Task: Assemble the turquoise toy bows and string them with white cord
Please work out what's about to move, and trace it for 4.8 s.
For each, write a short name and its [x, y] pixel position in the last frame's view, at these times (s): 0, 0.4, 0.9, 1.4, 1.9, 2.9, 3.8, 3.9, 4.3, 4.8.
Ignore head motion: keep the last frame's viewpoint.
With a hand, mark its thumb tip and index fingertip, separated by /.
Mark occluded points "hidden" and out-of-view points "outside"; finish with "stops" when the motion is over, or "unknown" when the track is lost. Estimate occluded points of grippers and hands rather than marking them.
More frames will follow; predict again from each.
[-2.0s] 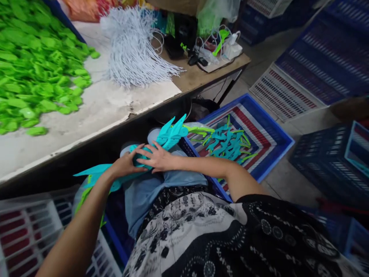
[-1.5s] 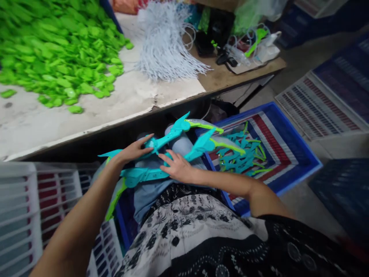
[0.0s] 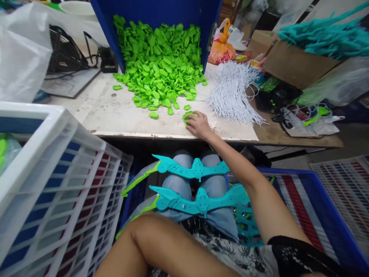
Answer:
green plastic cap: [187, 116] [204, 123] [210, 124] [211, 129] [201, 169] stops
green plastic cap: hidden [193, 120] [193, 120] [193, 120] [193, 120] hidden [219, 128] [219, 128] [210, 194] [207, 199]
right hand: [187, 127]/[186, 123] [208, 122]/[208, 126] [209, 117]/[210, 119] [211, 132]/[207, 129] [201, 172]/[198, 170] [191, 122]/[189, 123] [219, 130]/[217, 127] [219, 129]/[217, 127] [214, 200]/[208, 195] [207, 203]/[205, 194]

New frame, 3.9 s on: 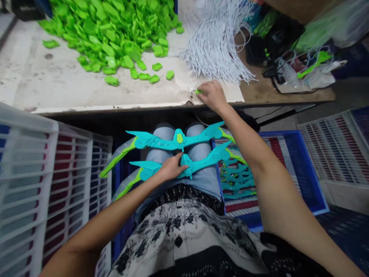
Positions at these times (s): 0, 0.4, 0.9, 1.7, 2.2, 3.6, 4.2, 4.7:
green plastic cap: [198, 92] [189, 162] [187, 168] [187, 168] hidden hidden hidden hidden
green plastic cap: [170, 75] [170, 75] [170, 75] [170, 75] [170, 75] [180, 145] stops
green plastic cap: [154, 79] [154, 79] [154, 79] [154, 79] [154, 79] [154, 79] [154, 79] [164, 83]
left hand: [187, 165]/[183, 154] [188, 156]/[187, 160] [191, 163]/[188, 161] [184, 182]/[185, 162] [185, 173]/[183, 168] [181, 143]/[182, 136] [181, 141]/[181, 129] [182, 169]/[182, 161]
right hand: [198, 92]/[196, 90] [192, 168]/[187, 164] [188, 171]/[186, 163] [188, 151]/[184, 143] [185, 144]/[189, 144] [180, 149]/[181, 138] [170, 102]/[170, 103] unknown

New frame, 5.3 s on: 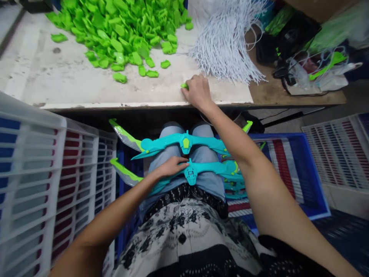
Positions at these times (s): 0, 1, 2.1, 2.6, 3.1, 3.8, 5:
turquoise toy bow: [191, 172] [190, 174] [185, 173] [184, 167] stops
green plastic cap: hidden hidden [182, 132] [182, 140] stops
green plastic cap: [184, 85] [191, 174] hidden hidden hidden hidden hidden
white cord: hidden hidden hidden hidden hidden [255, 118] [236, 138]
white cord: hidden hidden hidden hidden hidden [261, 119] [252, 135]
left hand: [190, 164]/[190, 162] [192, 167]/[190, 166] [180, 181]/[195, 176] [179, 177]/[190, 166] [179, 146]/[178, 134] [250, 148]/[242, 146] [244, 186]/[246, 185]
right hand: [181, 88]/[186, 88] [192, 179]/[190, 173] [195, 139]/[189, 132] [229, 89]/[224, 91] unknown

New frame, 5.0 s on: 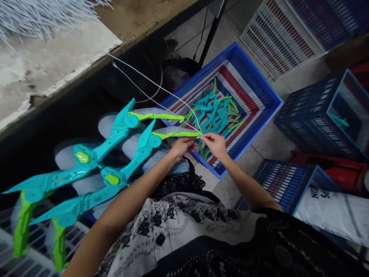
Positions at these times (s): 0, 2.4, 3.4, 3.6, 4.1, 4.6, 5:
turquoise toy bow: [85, 158] [85, 158] [87, 157] [87, 156] [87, 157] [110, 148] [95, 154]
turquoise toy bow: [114, 179] [119, 188] stops
green plastic cap: [82, 157] [82, 157] [84, 157] [84, 156] [84, 156] [107, 146] hidden
white cord: [156, 102] [159, 168] stops
white cord: [161, 87] [191, 117] [180, 111] [179, 111] [167, 125] [80, 171] [34, 196]
left hand: [195, 141]/[197, 139] [116, 172]/[107, 157] [178, 124]/[180, 123] [184, 124]/[184, 124] [166, 127]/[165, 130] outside outside/[9, 213]
right hand: [201, 137]/[200, 137] [201, 120]/[200, 122] [181, 116]/[181, 117] [182, 116]/[182, 117] [173, 117]/[169, 111] [177, 111]/[176, 106] [81, 179]/[69, 173]

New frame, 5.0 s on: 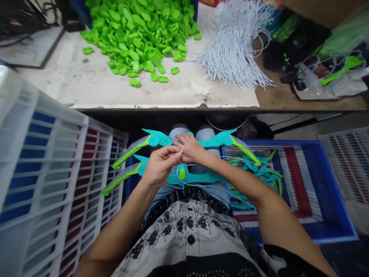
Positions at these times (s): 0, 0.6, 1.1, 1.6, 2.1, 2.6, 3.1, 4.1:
turquoise toy bow: [186, 142] [192, 137] [192, 136] [188, 137] [177, 140] [182, 140] [186, 140] [190, 143]
white cord: [205, 156] [166, 145] [164, 142] [163, 143] [158, 144] [130, 98] [195, 140] [199, 138]
left hand: [184, 153]/[181, 152] [120, 124]/[123, 127] [116, 118]/[119, 121] [115, 115]/[116, 115] [111, 121]/[112, 121] [122, 123]/[128, 123] [100, 110]/[99, 109] [109, 117]/[110, 116]
right hand: [177, 152]/[173, 143] [188, 138]/[179, 130] [187, 137]/[178, 130] [182, 139]/[176, 130] [116, 118]/[119, 119] [139, 48]/[141, 59] [110, 115]/[112, 117] [106, 112]/[109, 115]

